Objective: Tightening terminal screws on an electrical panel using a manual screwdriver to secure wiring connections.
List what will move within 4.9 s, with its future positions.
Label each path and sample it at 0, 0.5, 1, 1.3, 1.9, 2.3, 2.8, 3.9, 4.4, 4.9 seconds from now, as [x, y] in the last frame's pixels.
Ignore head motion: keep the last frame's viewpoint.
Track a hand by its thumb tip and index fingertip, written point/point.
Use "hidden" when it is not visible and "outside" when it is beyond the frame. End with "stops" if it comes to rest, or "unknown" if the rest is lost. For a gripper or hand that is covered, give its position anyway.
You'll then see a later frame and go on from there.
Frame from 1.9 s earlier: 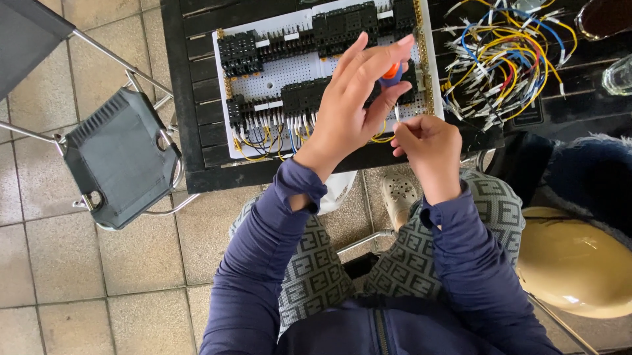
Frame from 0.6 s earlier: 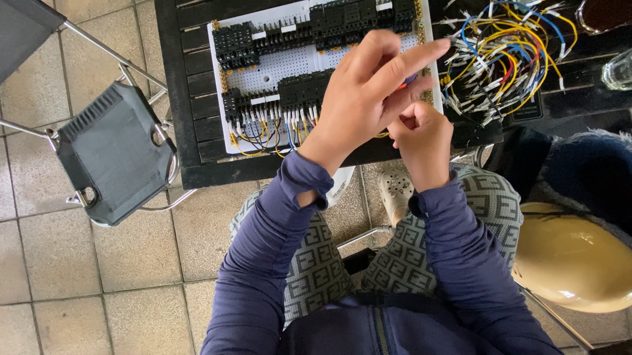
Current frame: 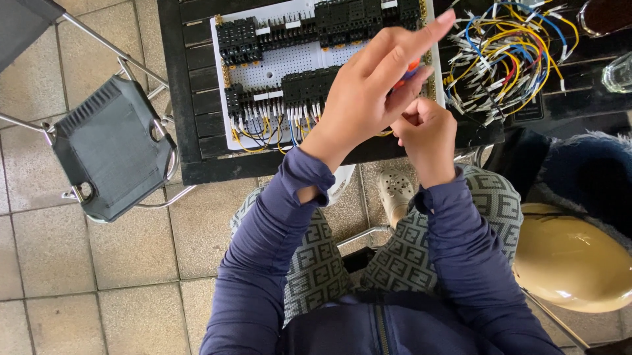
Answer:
orange and blue screwdriver: [407, 76] [409, 62] [407, 68] [407, 68] [413, 73] [410, 75] [412, 74] [419, 66] [414, 67] [418, 61]
left hand: [424, 65]/[442, 25] [407, 68]/[424, 24] [410, 66]/[434, 20] [412, 65]/[433, 24] [428, 65]/[441, 37] [411, 72]/[445, 38] [427, 64]/[442, 38] [418, 69]/[443, 34] [424, 63]/[441, 34] [417, 64]/[440, 20]
right hand: [400, 123]/[404, 132] [401, 123]/[400, 131] [403, 124]/[405, 133] [401, 120]/[412, 131] [401, 115]/[408, 126] [407, 118]/[417, 130] [399, 113]/[405, 126] [407, 114]/[418, 128] [397, 110]/[397, 119] [412, 112]/[403, 109]

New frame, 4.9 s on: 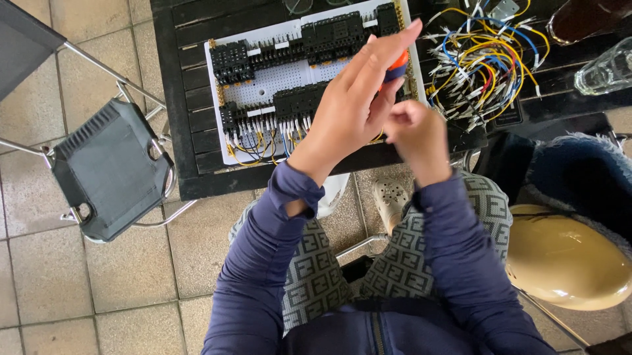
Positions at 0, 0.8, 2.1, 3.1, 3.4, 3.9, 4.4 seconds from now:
orange and blue screwdriver: [394, 72] [342, 64] [358, 89] [353, 78] [356, 82] [358, 84] [355, 77]
left hand: [394, 74]/[410, 35] [342, 66]/[341, 28] [375, 83]/[377, 53] [357, 82]/[366, 37] [362, 78]/[370, 40] [376, 78]/[376, 47] [358, 76]/[368, 41]
right hand: [397, 119]/[388, 117] [465, 47]/[459, 36] [368, 129]/[367, 135] [366, 126]/[369, 134] [367, 127]/[370, 133] [366, 126]/[370, 137] [364, 124]/[368, 130]

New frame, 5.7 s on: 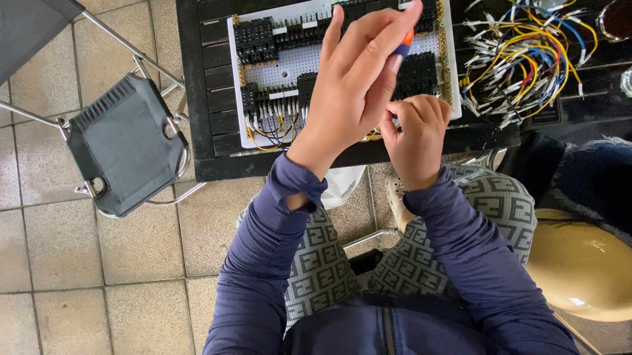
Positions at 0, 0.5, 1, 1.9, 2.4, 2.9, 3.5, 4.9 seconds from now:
orange and blue screwdriver: [400, 51] [396, 57] [421, 63] [439, 77] [440, 61] [444, 68] [433, 66] [440, 74]
left hand: [398, 55]/[410, 14] [402, 55]/[412, 23] [425, 67]/[434, 39] [456, 76]/[477, 45] [451, 58]/[470, 18] [447, 68]/[476, 15] [436, 68]/[472, 22] [448, 64]/[481, 31]
right hand: [390, 108]/[390, 114] [416, 114]/[435, 109] [419, 111]/[418, 115] [419, 116]/[426, 134] [417, 114]/[422, 126] [420, 110]/[434, 132] [421, 115]/[425, 129] [426, 121]/[445, 132]

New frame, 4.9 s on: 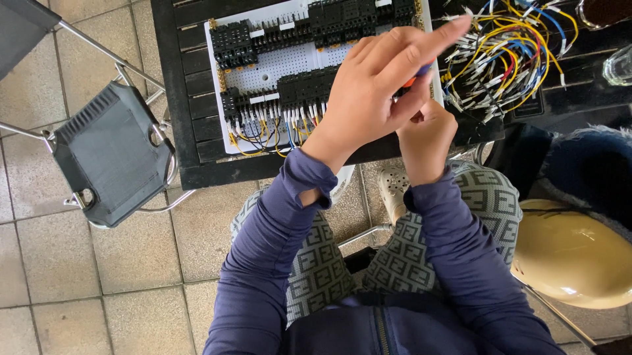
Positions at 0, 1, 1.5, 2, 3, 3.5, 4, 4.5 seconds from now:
orange and blue screwdriver: [417, 75] [419, 82] [417, 76] [417, 61] [422, 66] [432, 65] [406, 72] [391, 59]
left hand: [426, 64]/[453, 31] [442, 75]/[453, 45] [442, 70]/[448, 36] [428, 57]/[441, 14] [419, 68]/[457, 28] [429, 67]/[461, 28] [415, 88]/[431, 52] [389, 71]/[381, 25]
right hand: [411, 119]/[430, 130] [408, 119]/[409, 132] [401, 112]/[399, 123] [400, 106]/[398, 113] [402, 108]/[400, 117] [404, 105]/[410, 120] [402, 100]/[405, 112] [511, 65]/[510, 64]

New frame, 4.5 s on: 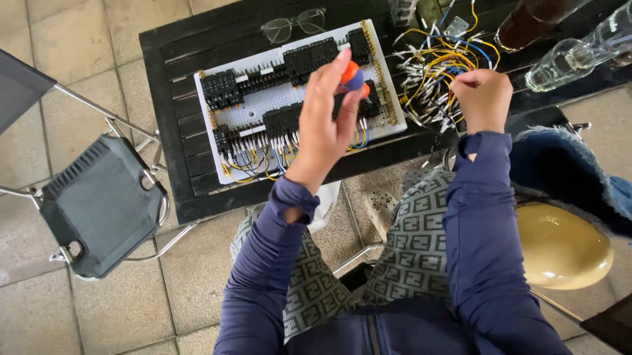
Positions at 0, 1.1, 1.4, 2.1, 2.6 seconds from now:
orange and blue screwdriver: [355, 83] [322, 93] [335, 91] [336, 74] [348, 80]
left hand: [356, 93]/[344, 58] [320, 101]/[301, 70] [335, 95]/[333, 65] [338, 80]/[344, 51] [352, 85]/[355, 42]
right hand: [454, 84]/[453, 83] [421, 84]/[421, 77] [406, 106]/[412, 111] [360, 132]/[357, 125] [358, 131]/[364, 138]

